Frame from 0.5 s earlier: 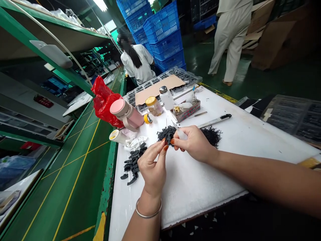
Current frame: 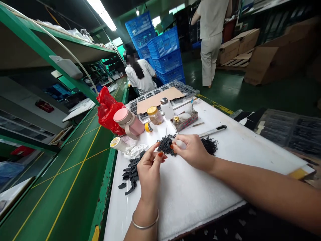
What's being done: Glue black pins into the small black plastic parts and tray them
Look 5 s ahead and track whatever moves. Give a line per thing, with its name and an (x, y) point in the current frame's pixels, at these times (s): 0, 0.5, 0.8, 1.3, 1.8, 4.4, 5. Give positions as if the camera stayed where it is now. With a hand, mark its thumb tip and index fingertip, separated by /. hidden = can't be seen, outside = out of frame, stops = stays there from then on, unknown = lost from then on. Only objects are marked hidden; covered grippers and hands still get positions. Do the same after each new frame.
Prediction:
white glue bottle: (181, 144) (176, 146) (177, 144) (176, 143) (172, 137) (292, 144) (192, 128)
left hand: (162, 152)/(160, 144) (166, 154)/(162, 147) (169, 156)/(162, 146) (170, 156)/(164, 145) (169, 152)/(158, 140) (167, 151)/(162, 147) (150, 162)/(149, 160)
right hand: (173, 146)/(175, 151) (170, 149)/(167, 148) (169, 149)/(168, 148) (171, 147)/(169, 146) (169, 142)/(168, 139) (287, 140)/(287, 145) (183, 133)/(186, 135)

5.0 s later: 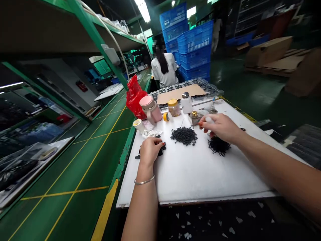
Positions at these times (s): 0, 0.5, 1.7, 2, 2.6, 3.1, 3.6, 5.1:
white glue bottle: (209, 120) (200, 131) (215, 133) (209, 130) (189, 134) (191, 136) (191, 139) (194, 130)
small black plastic part: hidden (165, 145) (174, 141) (174, 141) (173, 141) (174, 141) stops
left hand: (163, 143)/(162, 142) (164, 146)/(166, 145) (176, 143)/(176, 137) (175, 142)/(176, 136) (173, 143)/(175, 136) (175, 143)/(176, 136) stops
right hand: (199, 123)/(201, 126) (197, 134)/(199, 137) (212, 137)/(210, 138) (203, 136)/(204, 138) (177, 137)/(178, 138) (178, 137)/(179, 138) (179, 139)/(179, 140) (182, 132)/(185, 129)

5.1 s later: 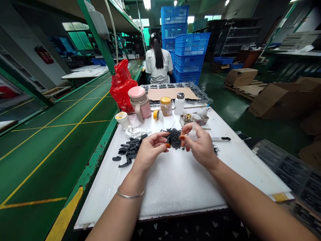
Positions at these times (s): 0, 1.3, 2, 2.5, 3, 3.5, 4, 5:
white glue bottle: (193, 135) (191, 137) (190, 138) (190, 138) (195, 133) (196, 129) (184, 150) (207, 129)
small black plastic part: (168, 142) (168, 146) (169, 146) (169, 146) (168, 146) (169, 144) (175, 149) hidden
left hand: (171, 145)/(170, 136) (173, 148)/(173, 145) (173, 148)/(173, 145) (173, 148)/(173, 145) (173, 149)/(173, 145) (172, 147)/(169, 136) (175, 149)/(172, 131) (181, 148)/(185, 149)
right hand: (180, 135)/(182, 132) (183, 141)/(185, 137) (182, 142)/(184, 139) (182, 141)/(184, 139) (190, 134)/(191, 133) (187, 133)/(193, 126) (174, 143)/(176, 153) (197, 125)/(199, 130)

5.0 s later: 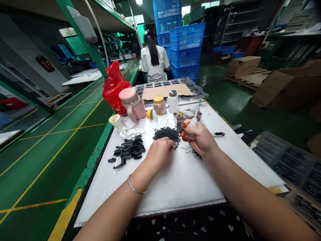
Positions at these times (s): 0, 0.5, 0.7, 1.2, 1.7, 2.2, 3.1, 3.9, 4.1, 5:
white glue bottle: (192, 128) (189, 127) (188, 128) (182, 135) (180, 138) (180, 140) (179, 139) stops
small black plastic part: hidden hidden (178, 134) (167, 142) (165, 144) stops
left hand: (172, 147)/(177, 148) (173, 146)/(176, 147) (173, 144)/(173, 144) (161, 139)/(158, 140) (160, 140)/(159, 138) (162, 141)/(161, 139) (163, 144)/(159, 139) (163, 144)/(160, 139) stops
right hand: (181, 124)/(185, 129) (177, 126)/(181, 132) (174, 130)/(177, 135) (167, 139)/(173, 143) (165, 142)/(170, 147) (165, 143)/(171, 149) (163, 145)/(170, 148) (163, 145)/(170, 148) (163, 144)/(170, 148) (165, 142)/(171, 147)

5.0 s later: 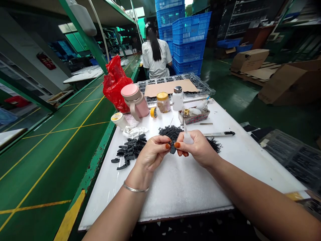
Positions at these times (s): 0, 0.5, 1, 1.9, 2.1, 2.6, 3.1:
white glue bottle: (188, 139) (189, 137) (187, 140) (192, 133) (189, 135) (188, 136) (187, 139)
small black plastic part: (173, 148) (174, 146) (173, 150) (176, 141) (174, 140) (171, 140) (170, 140)
left hand: (173, 147)/(167, 141) (171, 144)/(168, 138) (171, 145)/(168, 142) (171, 138)/(172, 134) (175, 143)/(173, 136) (174, 142)/(170, 137) (171, 140)/(169, 134)
right hand: (174, 144)/(179, 149) (174, 142)/(180, 147) (173, 147)/(179, 152) (177, 136)/(180, 141) (173, 139)/(177, 142) (172, 139)/(175, 142) (171, 143)/(173, 141)

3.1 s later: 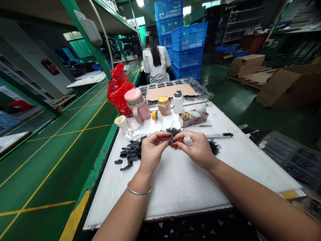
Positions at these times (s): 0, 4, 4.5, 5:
white glue bottle: (188, 140) hidden hidden (305, 160)
right hand: (173, 144)/(174, 141) (266, 166)/(265, 164) (289, 190)/(283, 183) (294, 160)/(290, 160)

